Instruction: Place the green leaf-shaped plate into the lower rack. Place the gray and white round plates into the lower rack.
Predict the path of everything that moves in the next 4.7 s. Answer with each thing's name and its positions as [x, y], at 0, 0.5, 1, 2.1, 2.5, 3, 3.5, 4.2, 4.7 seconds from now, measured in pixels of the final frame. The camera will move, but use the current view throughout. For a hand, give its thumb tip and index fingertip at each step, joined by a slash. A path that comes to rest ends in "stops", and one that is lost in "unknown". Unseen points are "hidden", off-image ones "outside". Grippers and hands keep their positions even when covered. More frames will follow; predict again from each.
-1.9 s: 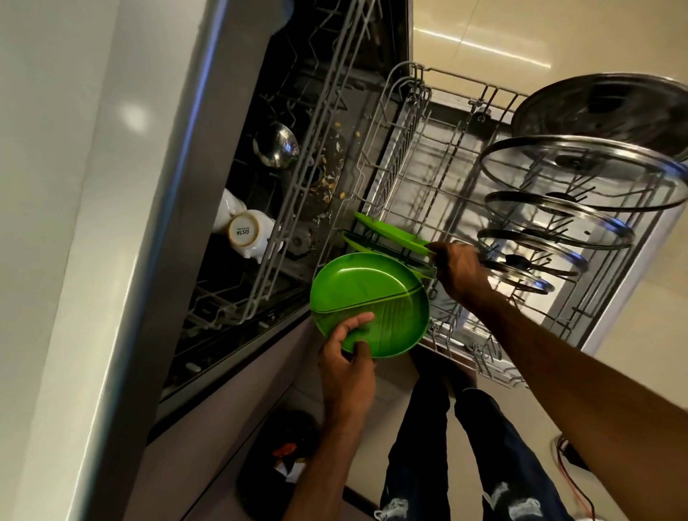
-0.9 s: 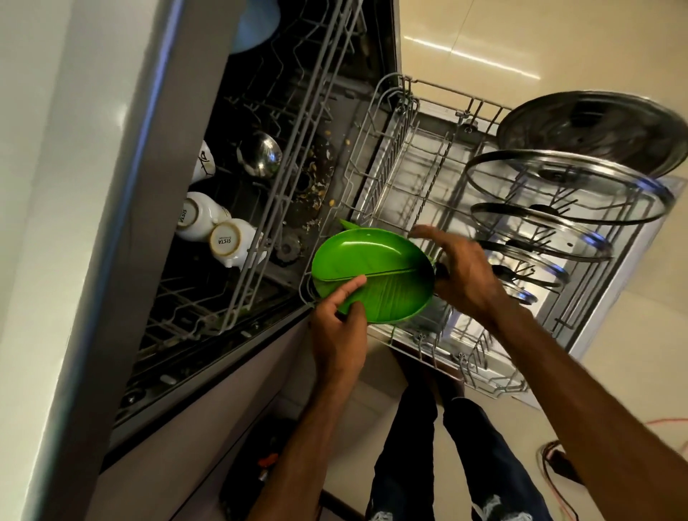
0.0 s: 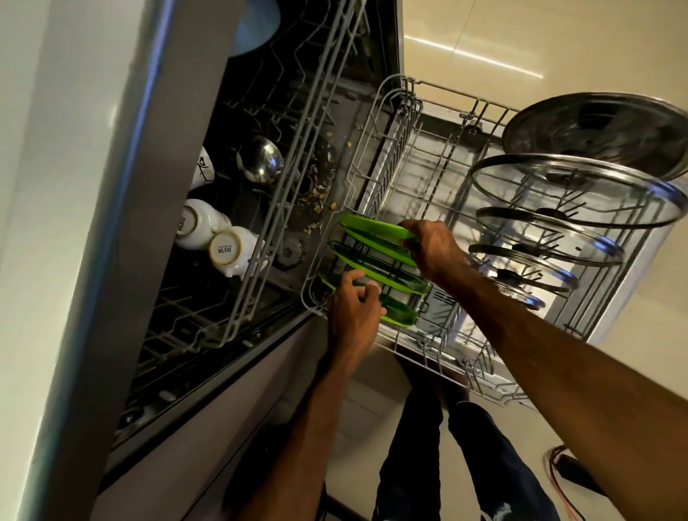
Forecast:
green divided plate: [378, 228] [382, 223] [378, 211] [391, 231] stops
left hand: [374, 283]/[368, 273] [385, 297]/[386, 284] [385, 309]/[394, 301] [396, 324]/[405, 317] [395, 328]/[404, 322] outside outside outside outside
right hand: [408, 241]/[395, 237] [408, 236]/[410, 239] [400, 223]/[404, 220] [410, 251]/[426, 225] [425, 298]/[431, 282] outside outside outside outside

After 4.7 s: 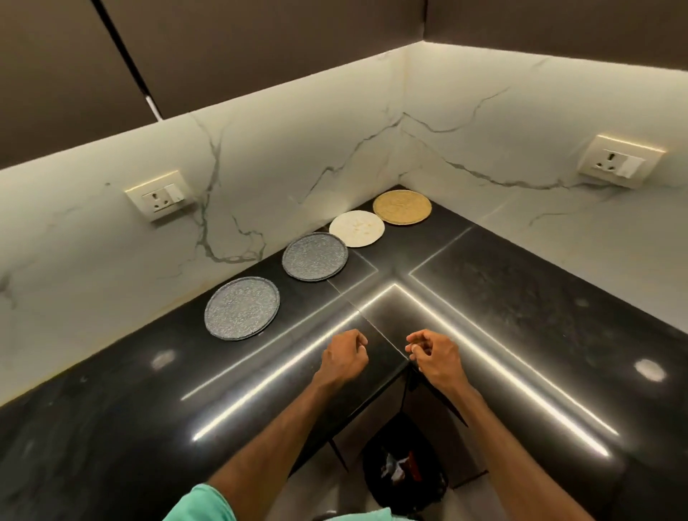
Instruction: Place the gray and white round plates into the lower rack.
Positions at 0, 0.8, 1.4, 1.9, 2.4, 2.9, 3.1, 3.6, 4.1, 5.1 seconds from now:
gray speckled round plate: [242, 307] [251, 318] [266, 336] [269, 331] [286, 339] [302, 348] [310, 346] [385, 369] outside outside
gray speckled round plate: [315, 257] [315, 257] [315, 264] [365, 322] [365, 327] [345, 344] [354, 348] [457, 407] outside outside
left hand: [360, 350]/[367, 348] [272, 340]/[274, 326] [252, 365]/[235, 352] [252, 346]/[243, 361] [272, 362]/[271, 361] [318, 358]/[314, 367] [325, 359]/[318, 363] [380, 371]/[367, 387] outside outside
right hand: [417, 350]/[407, 345] [334, 308]/[331, 302] [317, 298]/[312, 287] [356, 363]/[345, 355] [351, 357]/[346, 344] [341, 380]/[331, 366] [374, 361]/[392, 349] [482, 442]/[481, 441] outside outside

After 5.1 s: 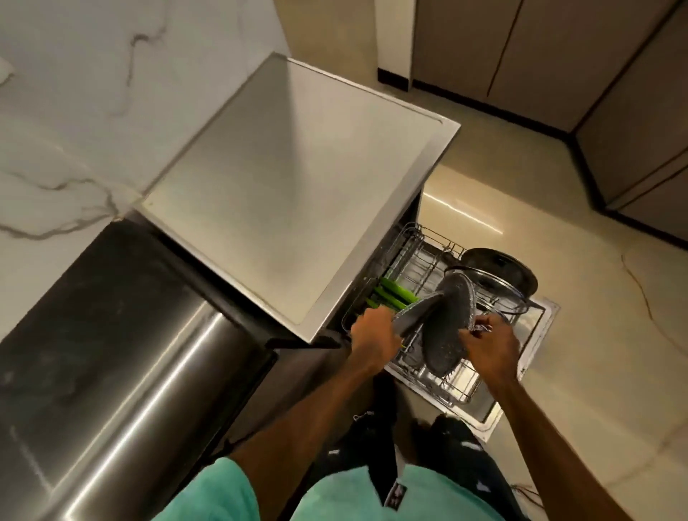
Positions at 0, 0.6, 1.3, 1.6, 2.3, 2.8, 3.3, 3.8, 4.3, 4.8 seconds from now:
gray speckled round plate: [416, 313] [425, 269] [425, 265] [428, 265] [426, 272] [423, 277] stops
gray speckled round plate: [448, 323] [459, 278] [462, 277] [464, 274] [465, 269] [450, 235] [428, 244] [425, 252] stops
left hand: [395, 333]/[393, 324] [402, 267]/[411, 256] [409, 251]/[419, 246] [412, 249]/[422, 245] [410, 261]/[420, 257] [408, 278]/[412, 270] [406, 281]/[402, 253] [406, 280]/[403, 253] [405, 280]/[403, 250] [426, 282]/[420, 256]
right hand: [460, 333]/[472, 324] [464, 291]/[473, 284] [467, 289]/[475, 283] [470, 285]/[477, 280] [473, 281]/[479, 275] [467, 246]/[466, 237] [440, 252]/[441, 243] [434, 253]/[435, 257] [438, 254]/[445, 252] [450, 265]/[449, 273]

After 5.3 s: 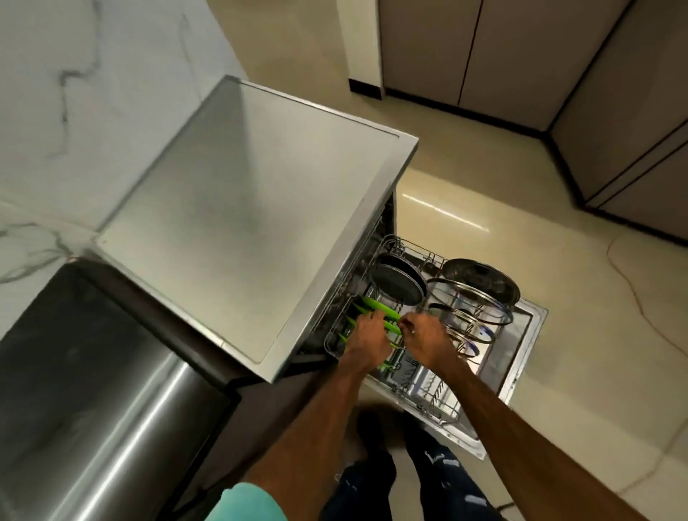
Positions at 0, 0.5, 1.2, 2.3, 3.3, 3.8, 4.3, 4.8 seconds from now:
left hand: [379, 344]/[381, 321] [288, 479]/[296, 451] outside outside outside outside outside outside
right hand: [405, 327]/[401, 332] [303, 453]/[303, 452] outside outside outside outside outside outside

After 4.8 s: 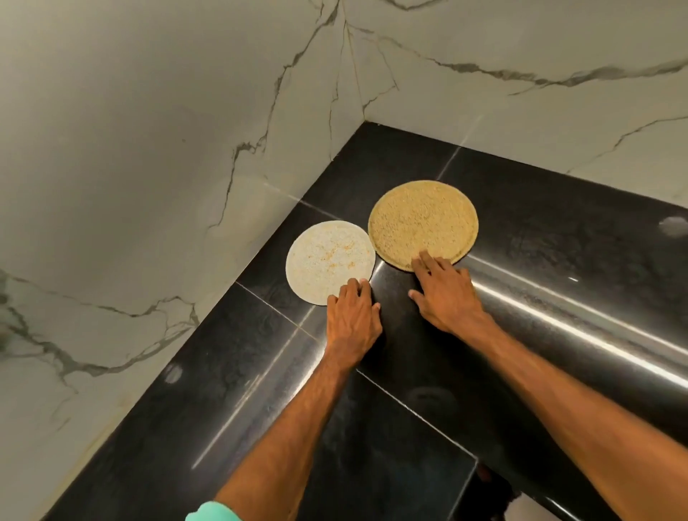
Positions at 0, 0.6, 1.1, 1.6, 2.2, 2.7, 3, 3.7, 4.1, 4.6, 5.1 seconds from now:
white round plate: [330, 262] [332, 266] [340, 294] [349, 310] [536, 441] outside outside outside hidden hidden hidden
tan speckled round plate: [423, 224] [436, 270] [463, 305] [465, 311] [666, 455] outside outside outside hidden hidden hidden
left hand: [379, 305]/[366, 288] [342, 281]/[279, 250] [329, 313]/[310, 297] [348, 338]/[320, 317] [483, 477]/[501, 462] outside outside outside unknown
right hand: [412, 294]/[419, 260] [430, 350]/[431, 309] [463, 349]/[473, 327] [483, 329]/[538, 305] outside outside outside unknown

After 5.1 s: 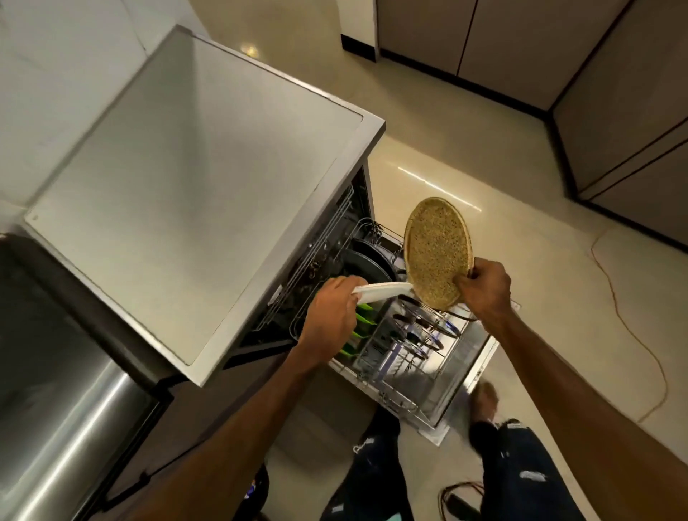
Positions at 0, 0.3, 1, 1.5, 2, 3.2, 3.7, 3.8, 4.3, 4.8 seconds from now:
gray speckled round plate: [373, 256] [373, 256] [373, 256] [373, 256] [373, 256] [373, 256] [373, 256] [373, 256] [372, 250] [369, 238]
white round plate: [381, 291] [389, 254] [368, 249] [363, 252] [387, 219] [388, 234] [389, 227] [392, 225] [396, 226] hidden
tan speckled round plate: [437, 252] [429, 225] [389, 223] [379, 233] [390, 223] stops
left hand: [354, 290]/[362, 282] [371, 260]/[375, 254] [362, 264]/[361, 257] [355, 267]/[354, 258] [371, 219]/[373, 209] [378, 255]/[380, 226] [365, 249]/[361, 231] [363, 250]/[356, 238] [373, 257]/[361, 273] [371, 267]/[368, 273]
right hand: [457, 276]/[456, 270] [448, 244]/[441, 239] [396, 236]/[394, 227] [393, 247]/[391, 246] [401, 220]/[397, 217] [408, 236]/[402, 235] [403, 237]/[401, 232] [402, 230]/[400, 223] [382, 259]/[388, 258] [381, 234]/[382, 234]

